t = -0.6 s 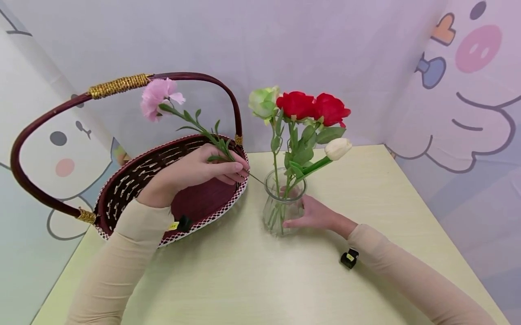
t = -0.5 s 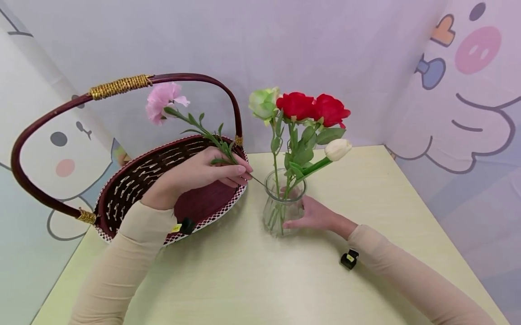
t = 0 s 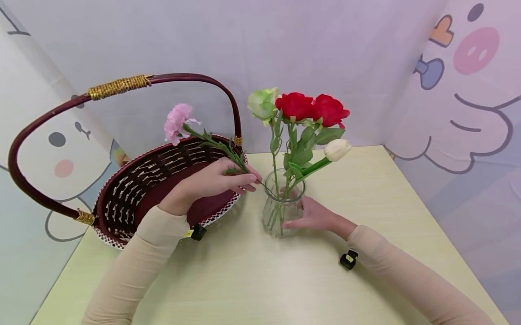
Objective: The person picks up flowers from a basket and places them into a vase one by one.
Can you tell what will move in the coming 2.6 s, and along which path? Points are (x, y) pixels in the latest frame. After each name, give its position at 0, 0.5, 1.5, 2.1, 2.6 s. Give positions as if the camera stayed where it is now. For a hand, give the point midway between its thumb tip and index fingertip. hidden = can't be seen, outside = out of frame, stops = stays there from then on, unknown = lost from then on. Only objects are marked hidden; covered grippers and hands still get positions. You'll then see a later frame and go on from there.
pink carnation: (213, 144) (221, 139) (247, 152) (215, 168) (224, 162)
left hand: (257, 182) (263, 184) (283, 189) (257, 197) (258, 191)

